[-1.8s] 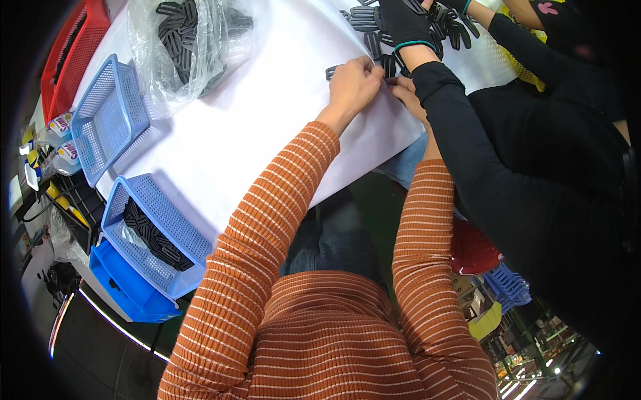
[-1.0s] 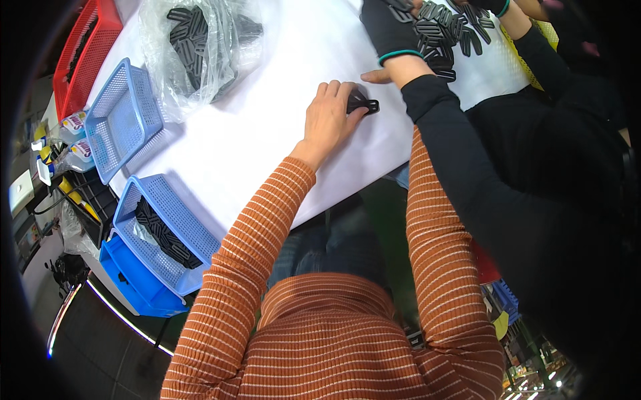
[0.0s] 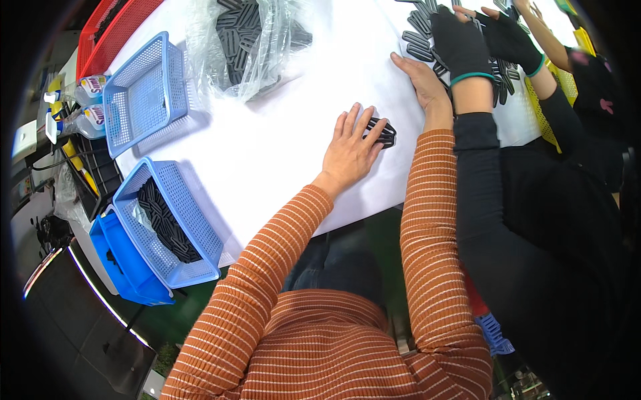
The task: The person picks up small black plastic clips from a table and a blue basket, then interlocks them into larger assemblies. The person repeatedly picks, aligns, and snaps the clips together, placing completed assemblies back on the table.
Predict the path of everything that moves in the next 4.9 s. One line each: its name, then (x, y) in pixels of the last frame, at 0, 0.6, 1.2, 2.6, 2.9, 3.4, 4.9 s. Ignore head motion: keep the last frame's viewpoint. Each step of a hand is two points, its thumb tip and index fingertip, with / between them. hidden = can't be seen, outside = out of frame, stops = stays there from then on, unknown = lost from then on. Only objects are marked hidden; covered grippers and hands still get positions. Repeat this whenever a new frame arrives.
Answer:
black plastic slotted clip: (380, 132) (380, 132) (380, 132) (297, 157) (284, 179) (283, 185) (254, 208)
black plastic slotted clip: hidden hidden hidden (336, 154) (353, 170) (336, 181) (260, 180)
left hand: (380, 146)/(384, 121) (376, 144)/(385, 121) (402, 140)/(414, 120) (282, 155)/(295, 150) (276, 175)/(284, 163) (275, 185)/(284, 166) (261, 199)/(266, 174)
right hand: (393, 53)/(389, 56) (471, 72)/(485, 74) (454, 52)/(463, 42) (320, 147)/(313, 138) (350, 144)/(335, 136) (343, 161)/(338, 157) (322, 174)/(320, 177)

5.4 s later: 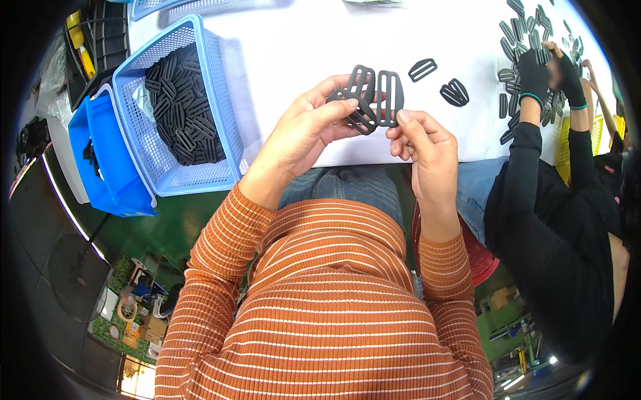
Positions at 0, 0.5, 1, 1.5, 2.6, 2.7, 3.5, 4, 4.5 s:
black plastic slotted clip: (354, 111) (352, 115) (352, 117) (345, 110) (360, 125) (361, 127) (357, 131) (356, 131) outside
black plastic slotted clip: (362, 83) (359, 85) (363, 86) (354, 85) (367, 104) (371, 107) (359, 100) (357, 100) hidden
black plastic slotted clip: (389, 98) (393, 97) (395, 100) (380, 105) (388, 109) (388, 112) (389, 112) (390, 111) hidden
left hand: (354, 99)/(363, 81) (351, 103)/(362, 82) (352, 106)/(363, 81) (370, 114)/(362, 83) (389, 123)/(372, 106) (390, 125)/(373, 108) (340, 88)/(369, 99) (341, 88)/(368, 97) outside
right hand: (403, 115)/(391, 118) (407, 115)/(397, 117) (409, 118)/(400, 120) (395, 124)/(387, 125) (388, 91)/(384, 84) (394, 85)/(385, 85) (405, 100)/(394, 85) (407, 99)/(394, 82) (443, 70)/(441, 52)

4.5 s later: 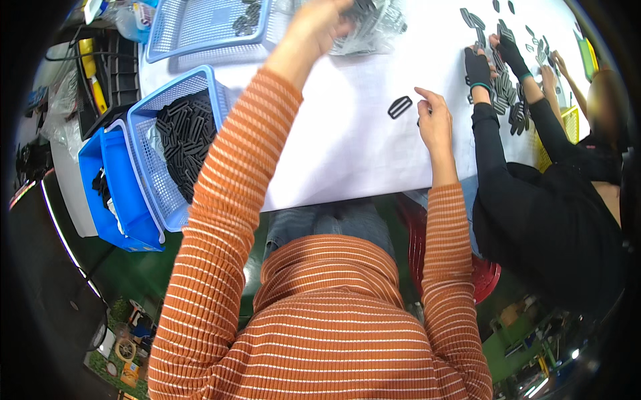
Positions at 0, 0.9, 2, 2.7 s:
black plastic slotted clip: (400, 107) (363, 130) (365, 155) (370, 162)
pair of black plastic clips: (429, 126) (431, 127) (404, 161) (411, 164)
left hand: (347, 2)/(351, 4) (352, 96)/(374, 109) (384, 154)/(384, 158) (388, 155)/(390, 159)
right hand: (420, 105)/(417, 90) (428, 133)/(437, 122) (418, 154)/(400, 156) (430, 156)/(411, 158)

